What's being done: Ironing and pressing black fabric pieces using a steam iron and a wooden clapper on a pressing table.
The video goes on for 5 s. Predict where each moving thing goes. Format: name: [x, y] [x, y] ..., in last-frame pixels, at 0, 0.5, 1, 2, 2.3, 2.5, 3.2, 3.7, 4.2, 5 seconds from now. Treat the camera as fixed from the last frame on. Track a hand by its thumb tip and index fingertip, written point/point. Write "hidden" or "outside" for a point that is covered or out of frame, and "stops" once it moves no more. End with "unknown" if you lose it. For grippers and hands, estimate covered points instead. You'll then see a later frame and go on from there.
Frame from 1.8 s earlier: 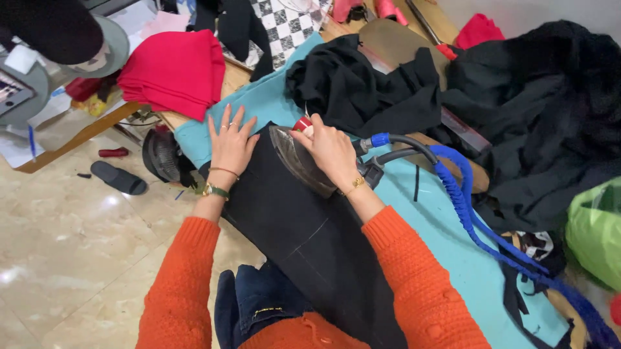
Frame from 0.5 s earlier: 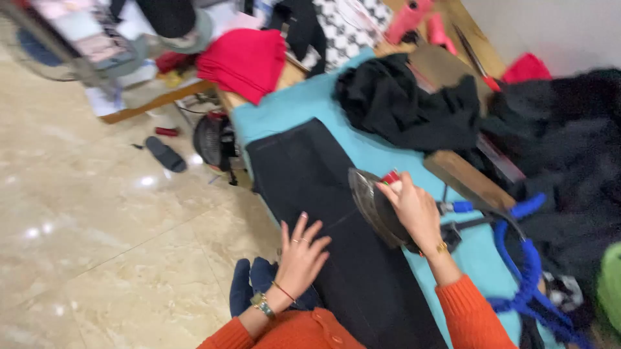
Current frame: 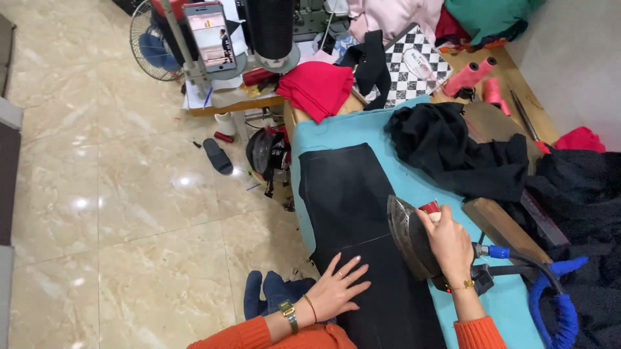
steam iron with red handle: [420, 239] [421, 240] [421, 240] [417, 231] [398, 194] [390, 179] [412, 219] [451, 291] [507, 304] [521, 312]
black trousers with chalk marks: [369, 254] [369, 253] [368, 255] [368, 260] [366, 254] [367, 251] [377, 259] [376, 267] [380, 279] [382, 283]
left hand: [360, 308]/[370, 283] [355, 317]/[368, 294] [352, 317]/[366, 296] [353, 314]/[367, 300] [350, 310]/[362, 297] [348, 307]/[359, 296] [360, 303]/[374, 293] [368, 316]/[384, 307] [347, 322]/[374, 305] [347, 318]/[356, 302]
right hand: [417, 215]/[440, 217] [418, 214]/[440, 218] [418, 214]/[442, 218] [410, 204]/[432, 214] [393, 167]/[412, 176] [386, 150]/[403, 159] [409, 193]/[424, 203] [449, 273]/[471, 282] [514, 282]/[543, 296] outside

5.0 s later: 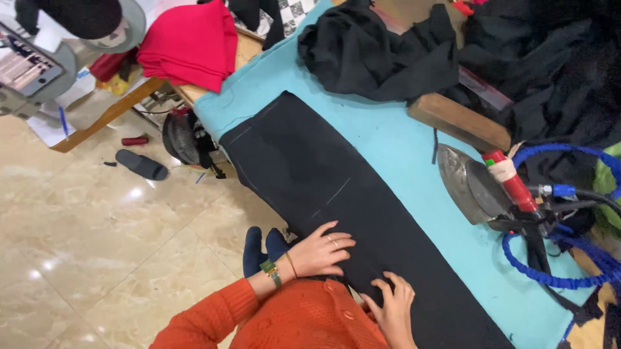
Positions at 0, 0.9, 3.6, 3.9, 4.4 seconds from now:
black trousers with chalk marks: [361, 223] [341, 210] [338, 165] [337, 170] [317, 179]
left hand: [343, 274]/[345, 256] [377, 267]/[395, 236] [196, 109]/[222, 83] [210, 137]/[224, 131] [179, 181]/[191, 155]
right hand: [365, 296]/[373, 284] [415, 248]/[414, 253] [504, 348]/[508, 309] [457, 338]/[444, 294] outside/[436, 328]

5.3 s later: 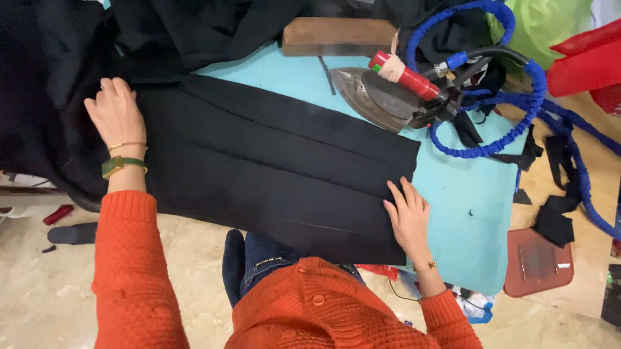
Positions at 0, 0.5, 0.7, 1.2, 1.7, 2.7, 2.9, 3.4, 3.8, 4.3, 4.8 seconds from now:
steam iron with red handle: [386, 95] [386, 95] [386, 95] [386, 95] [386, 95] [383, 95] [381, 96] [439, 202] [439, 223] [388, 205] [320, 187]
black trousers with chalk marks: [238, 160] [229, 151] [232, 154] [244, 154] [245, 157] [235, 163] [237, 158] [238, 154] [244, 155] [227, 160] [209, 166]
left hand: [136, 97]/[124, 93] [317, 222]/[319, 197] [336, 243]/[342, 217] [341, 207]/[331, 181] [385, 225]/[380, 195] [390, 223]/[387, 195] [390, 223]/[387, 195] [388, 223]/[385, 196] [384, 222]/[382, 195] [312, 195]/[298, 171] [237, 174]/[219, 152]
right hand: [387, 204]/[389, 185] [334, 175]/[328, 160] [322, 148]/[315, 140] [395, 219]/[408, 187] [417, 193]/[423, 171] [367, 88]/[383, 52] [370, 74]/[379, 56] [442, 195]/[443, 171] [441, 223]/[446, 206] [387, 205]/[393, 190] [307, 188]/[317, 170]

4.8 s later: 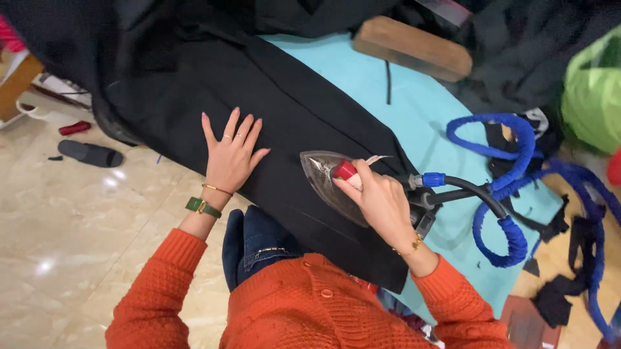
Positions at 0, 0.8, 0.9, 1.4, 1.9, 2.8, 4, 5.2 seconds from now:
steam iron with red handle: [347, 188] [283, 145] [274, 138] [246, 115] [325, 166] [252, 122] [416, 226] [432, 240]
black trousers with chalk marks: [247, 131] [252, 133] [248, 132] [250, 145] [258, 129] [246, 139] [235, 129] [250, 134]
left hand: [271, 148]/[261, 120] [202, 101]/[198, 86] [198, 97]/[194, 86] [185, 93]/[192, 80] [185, 97]/[195, 82] [158, 85]/[172, 72] [305, 176]/[300, 147] [284, 173]/[272, 148]
right hand: [339, 185]/[354, 171] [263, 135]/[286, 121] [252, 127]/[276, 114] [213, 95]/[242, 83] [311, 157]/[332, 146] [224, 102]/[251, 92] [414, 229]/[431, 221] [430, 245]/[451, 234]

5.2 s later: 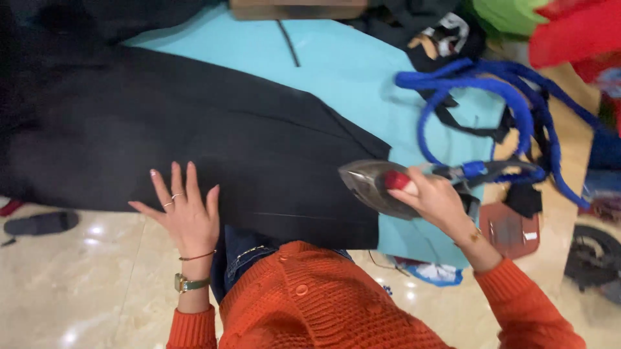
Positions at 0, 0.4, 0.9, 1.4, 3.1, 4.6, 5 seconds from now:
steam iron with red handle: [392, 187] [303, 178] [122, 138] [252, 166] [438, 174] [456, 154] [454, 154]
wooden clapper block: [297, 9] [297, 9] [297, 9] [297, 9] hidden [250, 97] [290, 16]
left hand: [216, 183]/[192, 162] [205, 195]/[176, 179] [194, 215]/[163, 200] [228, 199]/[199, 179] unknown
right hand: [388, 195]/[405, 177] [302, 181]/[320, 162] [81, 125]/[110, 94] [237, 160]/[257, 139] [432, 184]/[449, 170] [461, 143]/[479, 136] [460, 139]/[481, 132]

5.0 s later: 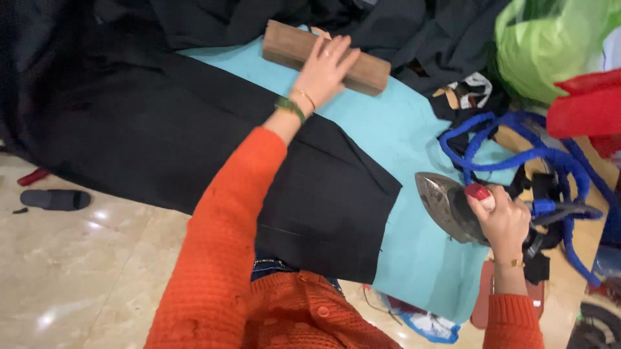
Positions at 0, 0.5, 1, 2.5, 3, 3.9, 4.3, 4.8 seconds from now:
steam iron with red handle: [461, 208] [472, 201] [472, 201] [472, 201] [472, 201] [472, 201] [472, 201] [467, 201]
black trousers with chalk marks: [189, 141] [212, 156] [213, 168] [293, 185] [292, 187] [286, 174] stops
left hand: [344, 89]/[359, 55] [243, 234]/[238, 214] [290, 248]/[283, 247] [182, 66]/[175, 68] [258, 185]/[253, 173] [291, 216]/[287, 191] [290, 209]/[278, 182] [253, 185]/[235, 164]
right hand: [469, 196]/[491, 193] [407, 161]/[420, 141] [401, 193]/[404, 191] [367, 126]/[368, 120] [265, 158]/[252, 155] [307, 171]/[300, 154] [336, 193]/[336, 174] [463, 186]/[507, 168]

